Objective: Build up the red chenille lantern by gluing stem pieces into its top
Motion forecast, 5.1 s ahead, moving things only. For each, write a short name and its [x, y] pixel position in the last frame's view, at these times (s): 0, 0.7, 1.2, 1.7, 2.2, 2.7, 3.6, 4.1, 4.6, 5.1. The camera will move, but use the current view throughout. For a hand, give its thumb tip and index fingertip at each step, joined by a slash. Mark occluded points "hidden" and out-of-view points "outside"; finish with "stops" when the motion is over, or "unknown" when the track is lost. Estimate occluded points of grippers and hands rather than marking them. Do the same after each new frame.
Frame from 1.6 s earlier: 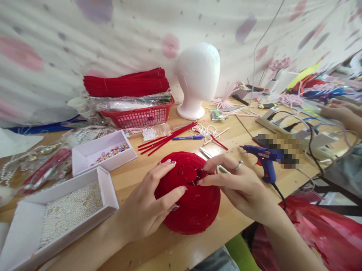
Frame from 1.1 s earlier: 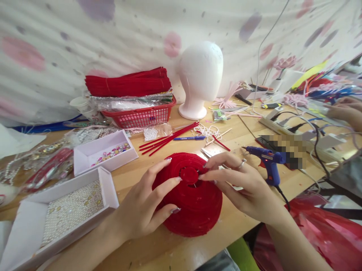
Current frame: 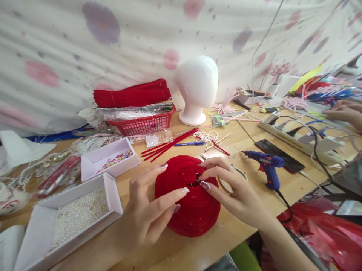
red chenille lantern: [188, 196] [189, 197] [188, 197] [189, 197] [192, 199] [192, 200] [191, 211] [188, 209] [190, 207] [190, 206]
right hand: [205, 184]/[200, 183] [205, 183]/[200, 182] [204, 180]/[199, 180] [205, 181]/[200, 181] [206, 180]/[200, 180] [209, 183]/[200, 181] [211, 196]/[206, 204] [209, 193]/[204, 201] stops

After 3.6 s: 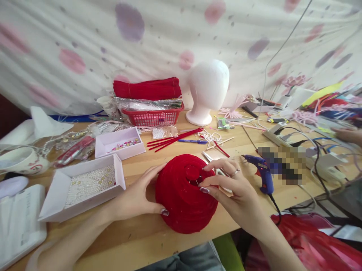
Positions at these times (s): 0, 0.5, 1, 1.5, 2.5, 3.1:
red chenille lantern: [187, 193] [185, 190] [187, 189] [186, 188] [185, 189] [193, 188]
left hand: [169, 211]/[169, 164] [176, 204]/[176, 169] [178, 200]/[186, 182] [179, 200]/[184, 182] [178, 198]/[181, 178] [188, 191]/[192, 175]
right hand: [206, 182]/[201, 188] [205, 179]/[200, 185] [206, 179]/[199, 185] [206, 179]/[198, 185] [205, 179]/[198, 186] [202, 189]/[203, 185]

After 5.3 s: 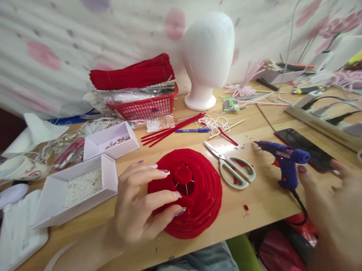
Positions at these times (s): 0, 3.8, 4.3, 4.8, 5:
blue hot glue gun: [286, 159] hidden [306, 167] [291, 167] [291, 167]
left hand: [170, 197]/[176, 195] [177, 191]/[173, 171] stops

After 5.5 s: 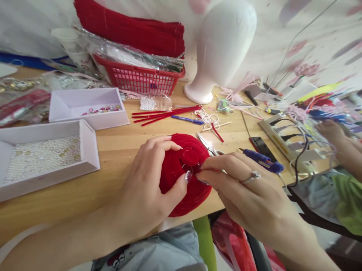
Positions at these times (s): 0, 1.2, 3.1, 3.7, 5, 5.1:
right hand: [213, 179]/[199, 179] [204, 166]/[201, 174] unknown

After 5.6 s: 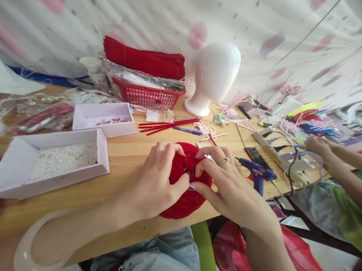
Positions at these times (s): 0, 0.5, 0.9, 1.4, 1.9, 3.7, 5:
red chenille lantern: [184, 181] [183, 180] [181, 179] [183, 179] [193, 175] [213, 257] [213, 257]
left hand: [181, 171]/[183, 161] [182, 171]/[184, 160] [182, 171]/[184, 160] [178, 168]/[183, 154] [199, 202]/[207, 216] outside [280, 255]/outside
right hand: [192, 179]/[199, 180] [193, 180]/[197, 180] [199, 179]/[204, 179] [213, 181]/[206, 177] [220, 210]/[214, 211] unknown

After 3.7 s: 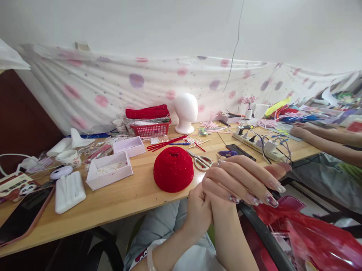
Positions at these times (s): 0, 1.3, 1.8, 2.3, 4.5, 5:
left hand: [217, 180]/[217, 190] [209, 168]/[204, 174] [211, 143]/[224, 128] [218, 170]/[214, 180] [168, 176]/[161, 156] [164, 175]/[160, 155]
right hand: [267, 171]/[265, 188] [169, 232]/[173, 224] [176, 198]/[174, 191] [205, 203]/[196, 196] unknown

